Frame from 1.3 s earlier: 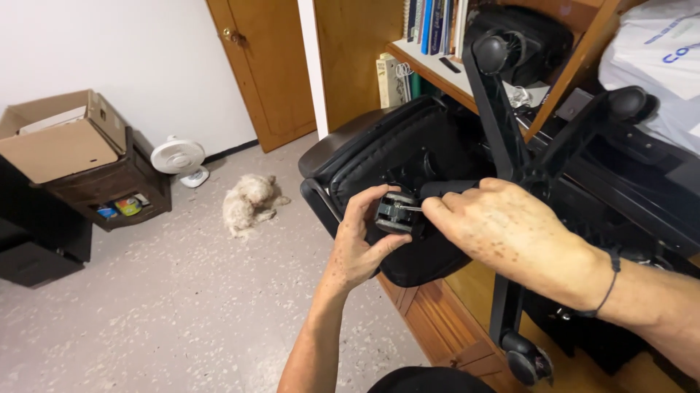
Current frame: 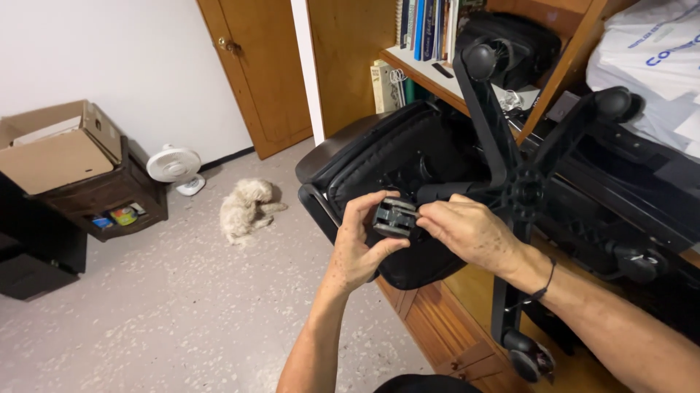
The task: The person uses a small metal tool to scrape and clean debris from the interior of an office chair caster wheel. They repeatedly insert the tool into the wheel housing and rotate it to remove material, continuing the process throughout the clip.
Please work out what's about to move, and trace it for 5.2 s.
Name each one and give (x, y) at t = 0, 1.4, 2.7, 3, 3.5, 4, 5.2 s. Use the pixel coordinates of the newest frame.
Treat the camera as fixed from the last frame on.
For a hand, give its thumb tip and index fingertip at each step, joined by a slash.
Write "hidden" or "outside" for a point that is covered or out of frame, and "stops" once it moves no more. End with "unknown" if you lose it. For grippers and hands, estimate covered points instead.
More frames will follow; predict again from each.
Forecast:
metal scissors with gray handles: (415, 215) (420, 222) (421, 221) (424, 223) (424, 221) (413, 220) (425, 228)
left hand: (411, 242)/(385, 190) (415, 248)/(400, 189) (418, 242)/(402, 193) (418, 239)/(401, 191) (411, 241)/(406, 191) (411, 242)/(400, 192) (423, 241)/(406, 195)
right hand: (420, 221)/(417, 220) (438, 228)/(435, 225) (438, 235)/(428, 222) (433, 230)/(422, 218) (456, 228)/(458, 233) (436, 225)/(420, 209) (440, 241)/(425, 232)

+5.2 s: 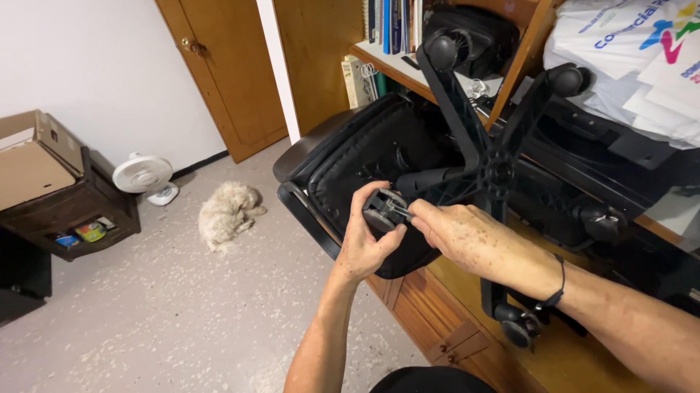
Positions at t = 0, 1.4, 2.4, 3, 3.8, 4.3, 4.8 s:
metal scissors with gray handles: (407, 214) (416, 213) (438, 227) (401, 209) stops
left hand: (406, 227)/(386, 183) (406, 220)/(376, 183) stops
right hand: (423, 225)/(407, 218) (434, 224)/(436, 225) (408, 219)/(423, 236) (412, 211)/(423, 227) (444, 204)/(436, 214) (441, 202)/(435, 217) (434, 201)/(421, 205)

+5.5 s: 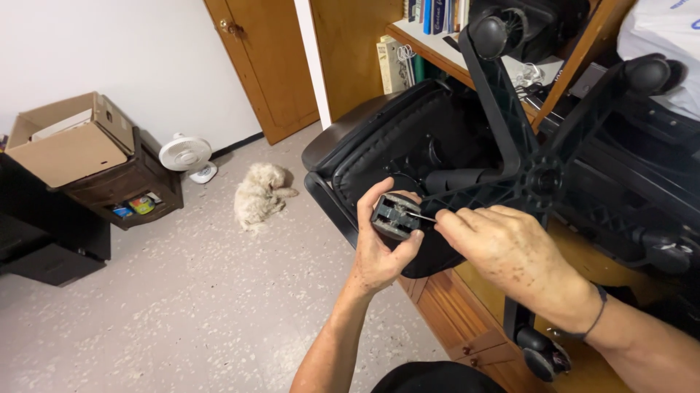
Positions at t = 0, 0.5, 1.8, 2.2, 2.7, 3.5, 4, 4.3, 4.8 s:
metal scissors with gray handles: (428, 218) (423, 218) (422, 219) (423, 218) (426, 218) (421, 216) (462, 250) (462, 253) (477, 248)
right hand: (449, 226)/(441, 220) (450, 231)/(441, 222) (450, 236)/(442, 230) (445, 232)/(442, 228) (427, 232)/(424, 234) (431, 223)/(435, 237) (439, 239)/(447, 258) (426, 228)/(440, 256) (424, 220)/(437, 246)

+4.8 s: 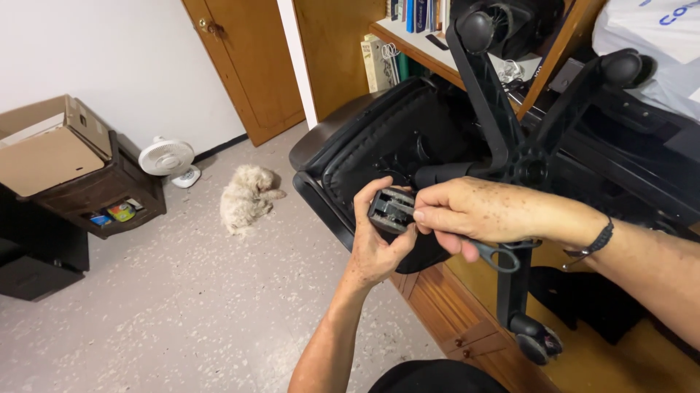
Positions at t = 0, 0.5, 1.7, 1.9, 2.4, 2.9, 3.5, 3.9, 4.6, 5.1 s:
metal scissors with gray handles: (468, 240) (417, 209) (413, 208) (416, 208) (413, 209) (426, 185) (421, 212) (418, 214) (408, 214) (420, 217)
right hand: (416, 215)/(429, 240) (427, 211)/(423, 227) (423, 208)/(427, 213) (421, 212)/(429, 226) (427, 217)/(430, 216) (442, 201)/(437, 190) (441, 225)/(447, 230) (433, 228)/(441, 233) (417, 223)/(410, 216) (435, 227)/(442, 232)

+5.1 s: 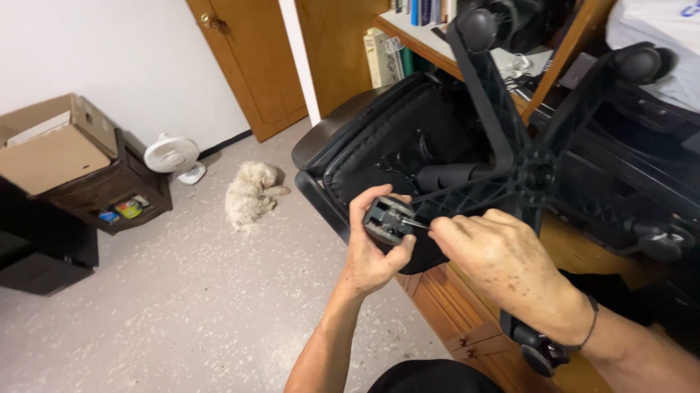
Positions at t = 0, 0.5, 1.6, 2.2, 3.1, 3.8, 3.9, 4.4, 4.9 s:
metal scissors with gray handles: (421, 225) (413, 222) (408, 215) (420, 218) (430, 227) (413, 217) stops
right hand: (437, 236)/(445, 241) (461, 236)/(441, 235) (411, 222)/(420, 230) (441, 225)/(439, 224) (446, 241)/(423, 229) (479, 249)/(431, 217) (478, 248)/(431, 217) (478, 240)/(424, 207) (446, 236)/(415, 198)

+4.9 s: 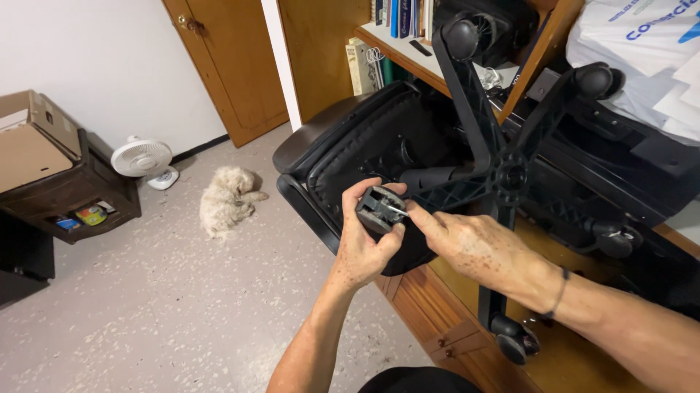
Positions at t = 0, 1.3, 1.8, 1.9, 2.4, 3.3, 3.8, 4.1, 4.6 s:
metal scissors with gray handles: (402, 212) (408, 216) (399, 215) (399, 215) (383, 207) (409, 218) (404, 220) stops
left hand: (403, 225)/(379, 180) (397, 225)/(375, 172) (407, 242)/(371, 189) (408, 244)/(373, 193) (401, 241)/(377, 190) stops
right hand: (432, 231)/(403, 195) (452, 230)/(414, 207) (448, 225)/(404, 200) (448, 225)/(412, 206) (415, 219)/(404, 210) (419, 229)/(410, 223) (452, 234)/(413, 211) (446, 231)/(406, 204) (457, 230)/(433, 228)

